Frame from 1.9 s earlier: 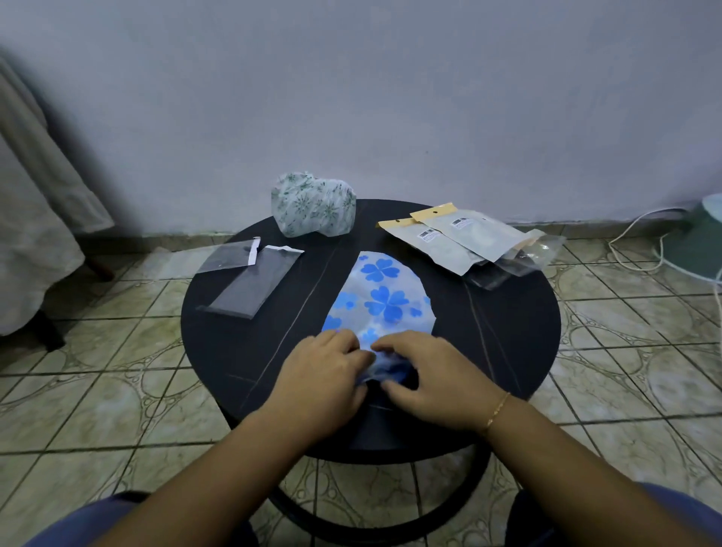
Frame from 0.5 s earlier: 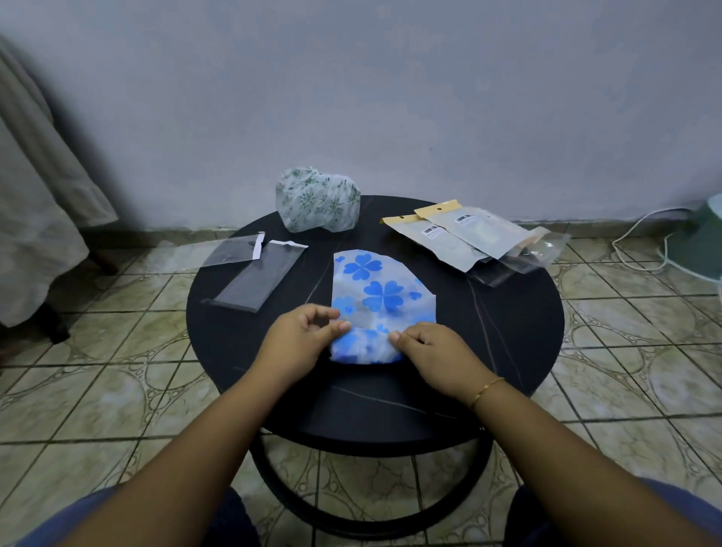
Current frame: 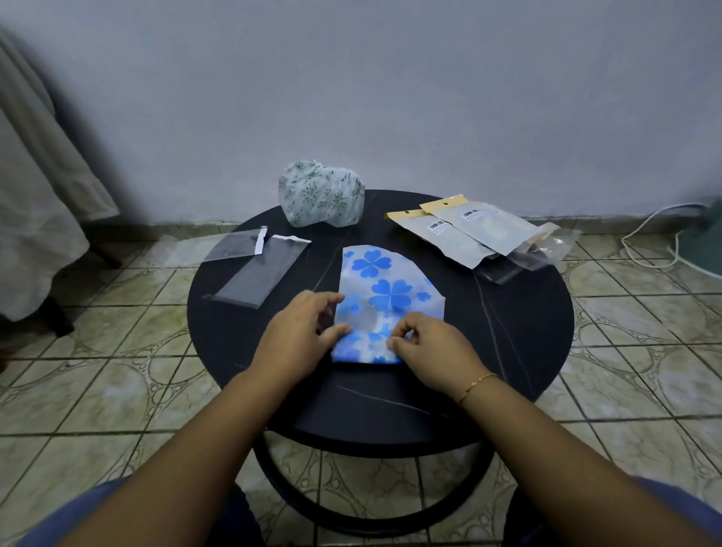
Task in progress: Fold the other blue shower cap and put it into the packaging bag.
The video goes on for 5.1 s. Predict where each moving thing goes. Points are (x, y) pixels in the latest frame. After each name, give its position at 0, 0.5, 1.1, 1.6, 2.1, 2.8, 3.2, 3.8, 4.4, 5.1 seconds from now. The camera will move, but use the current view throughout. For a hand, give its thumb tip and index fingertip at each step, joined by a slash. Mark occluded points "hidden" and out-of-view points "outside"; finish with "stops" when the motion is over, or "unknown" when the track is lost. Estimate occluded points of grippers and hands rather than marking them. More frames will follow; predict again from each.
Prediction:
left hand: (347, 323)/(345, 294) (356, 373)/(359, 336) (351, 342)/(346, 329) (347, 315)/(346, 321) (355, 312)/(346, 324) (361, 357)/(376, 303) (361, 366)/(375, 311) (358, 326)/(361, 316) (355, 296)/(333, 287) (360, 300)/(371, 282)
right hand: (388, 336)/(394, 340) (386, 336)/(387, 339) (389, 341)/(377, 326) (397, 318)/(392, 310) (403, 315)/(402, 319) (408, 350)/(385, 309) (406, 346)/(386, 320) (405, 333)/(394, 316) (403, 302)/(414, 312) (407, 319)/(387, 306)

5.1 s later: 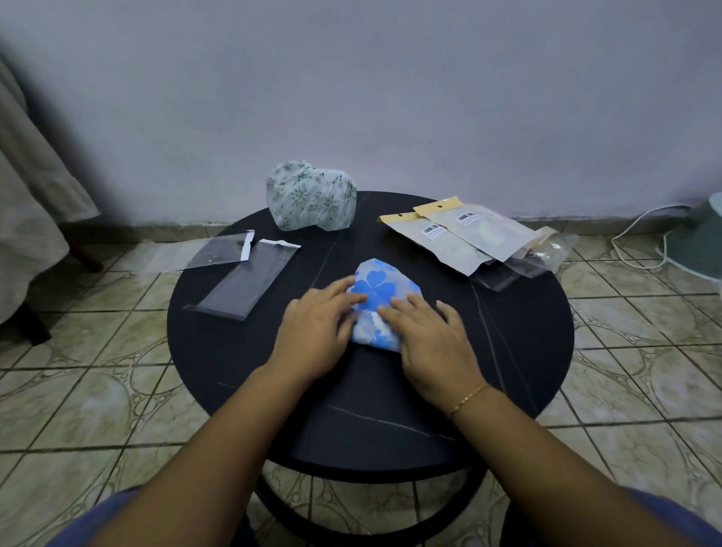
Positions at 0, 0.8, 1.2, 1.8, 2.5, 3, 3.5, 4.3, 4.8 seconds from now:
blue floral shower cap: (379, 301) (377, 312) (373, 316) (382, 316) (367, 322) (366, 321) (372, 318) (376, 319) (383, 318)
left hand: (353, 310)/(365, 291) (353, 323)/(361, 309) (365, 354)/(364, 334) (350, 296)/(330, 333) (343, 299)/(323, 315) (368, 326)/(344, 301) (364, 294)/(336, 307) (357, 334)/(366, 293) (347, 326)/(363, 296)
right hand: (402, 331)/(381, 316) (387, 349)/(382, 311) (393, 330)/(381, 327) (406, 314)/(418, 298) (378, 350)/(372, 317) (393, 312)/(377, 305) (391, 329)/(377, 309) (387, 331)/(381, 292) (412, 327)/(404, 297)

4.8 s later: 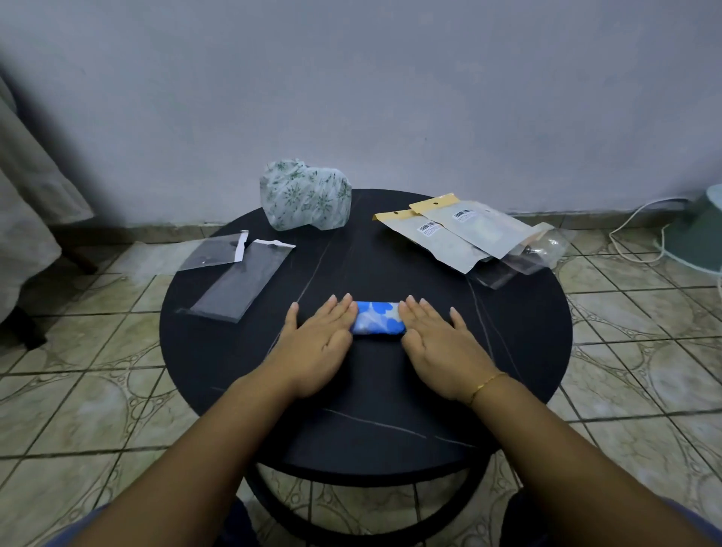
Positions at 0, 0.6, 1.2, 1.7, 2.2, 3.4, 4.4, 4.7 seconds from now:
blue floral shower cap: (378, 318) (376, 316) (374, 332) (378, 323) (365, 298) (289, 287) (240, 251) (263, 243)
clear plastic packaging bag: (180, 255) (180, 255) (180, 255) (180, 255) (180, 255) (185, 255) (189, 222) (240, 214)
left hand: (341, 327)/(358, 296) (354, 333)/(372, 299) (368, 332)/(351, 311) (378, 332)/(357, 322) (354, 298)/(355, 312) (190, 264)/(197, 257) (150, 234)/(147, 220) (204, 236)/(198, 219)
right hand: (408, 327)/(399, 296) (390, 327)/(381, 295) (399, 324)/(386, 304) (395, 312)/(406, 321) (359, 302)/(349, 302) (297, 278)/(299, 265) (246, 241)/(241, 237) (271, 236)/(262, 228)

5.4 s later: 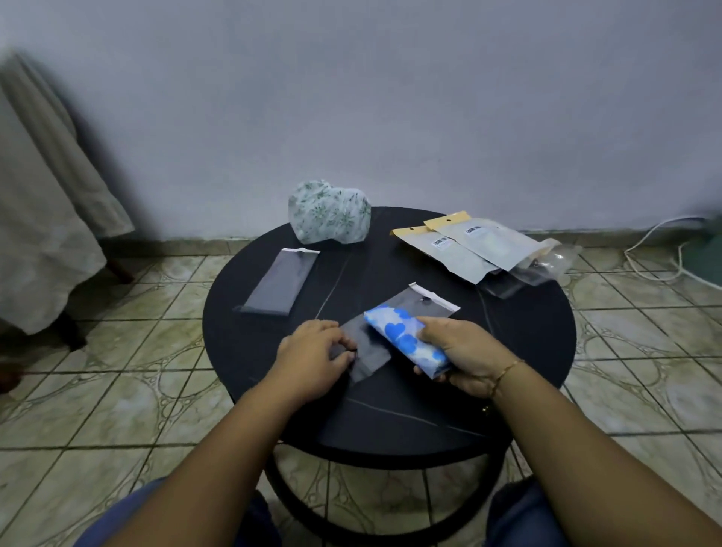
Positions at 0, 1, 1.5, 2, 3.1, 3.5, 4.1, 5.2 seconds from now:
blue floral shower cap: (406, 339) (443, 337) (466, 364) (450, 361) (430, 344) (424, 332) (420, 324) (416, 320)
clear plastic packaging bag: (378, 333) (403, 303) (410, 298) (412, 299) (401, 304) stops
left hand: (353, 349)/(357, 342) (418, 347)/(418, 319) (426, 343)/(423, 300) (432, 354)/(423, 322) (427, 344)/(416, 314) (432, 347)/(416, 313) (436, 348)/(419, 311) (433, 352)/(423, 309)
right hand: (418, 333)/(400, 324) (445, 323)/(440, 313) (476, 353)/(464, 337) (453, 345)/(447, 325) (443, 340)/(450, 320) (435, 338)/(429, 325) (445, 340)/(428, 333) (450, 338)/(434, 335)

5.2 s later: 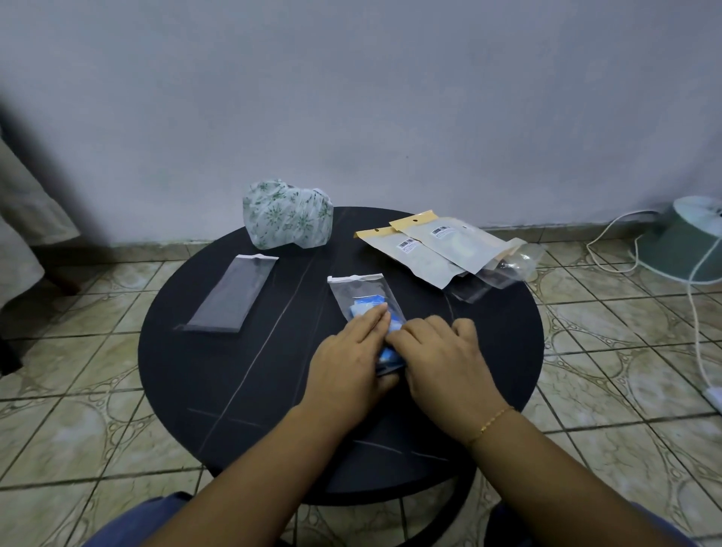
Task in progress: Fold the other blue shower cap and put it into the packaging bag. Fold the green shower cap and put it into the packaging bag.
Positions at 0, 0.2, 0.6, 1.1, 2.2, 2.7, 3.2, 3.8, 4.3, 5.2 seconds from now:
blue floral shower cap: (381, 329) (380, 327) (378, 305) (379, 302) (392, 288) (388, 283) (388, 283) (388, 283) (388, 283) (344, 252)
clear plastic packaging bag: (369, 315) (367, 314) (373, 310) (374, 308) (387, 293) (396, 289) (396, 289) (396, 289) (396, 289) (338, 254)
green leaf-print shower cap: (288, 215) (288, 215) (288, 215) (288, 215) (288, 215) (288, 215) (288, 215) (298, 225) (294, 287) (290, 328)
left hand: (397, 367)/(386, 319) (397, 365)/(387, 320) (398, 366)/(393, 324) (392, 358)/(397, 336) (379, 328)/(388, 292) (309, 289)/(302, 257) (266, 286)/(257, 272) (262, 275)/(253, 254) (218, 249)/(214, 225) (252, 292)/(268, 281)
right hand: (413, 353)/(397, 349) (409, 343)/(403, 344) (410, 341)/(407, 340) (412, 360)/(405, 349) (395, 319)/(404, 285) (322, 289)/(326, 254) (290, 250)/(277, 196) (308, 256)/(303, 226) (322, 317)/(303, 283) (348, 265)/(349, 277)

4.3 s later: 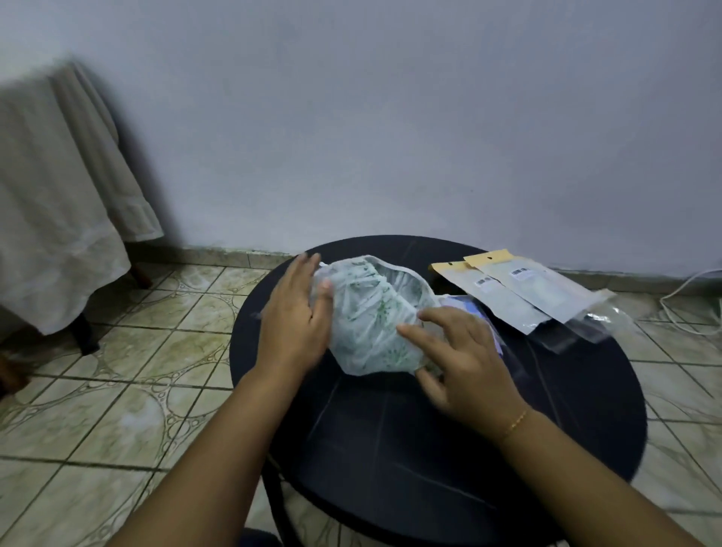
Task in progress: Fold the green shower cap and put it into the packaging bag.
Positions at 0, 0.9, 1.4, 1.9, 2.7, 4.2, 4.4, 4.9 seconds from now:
blue floral shower cap: (472, 314) (424, 286) (407, 278) stops
clear plastic packaging bag: (479, 320) (417, 286) (406, 282) stops
green leaf-print shower cap: (376, 315) (368, 356) (404, 374) (410, 376) (422, 369) (447, 389) (448, 405) (439, 409)
left hand: (328, 274)/(319, 249) (357, 320)/(362, 308) (401, 330)/(405, 320) (395, 335)/(351, 326) (387, 336)/(359, 331) (389, 380)/(387, 366) (401, 353)/(366, 394) (380, 345)/(395, 336)
right hand: (415, 353)/(403, 317) (430, 300)/(426, 310) (464, 318)/(464, 311) (481, 377)/(459, 389) (487, 372)/(484, 398) (520, 377)/(530, 373) (527, 369)/(552, 354) (532, 368)/(538, 403)

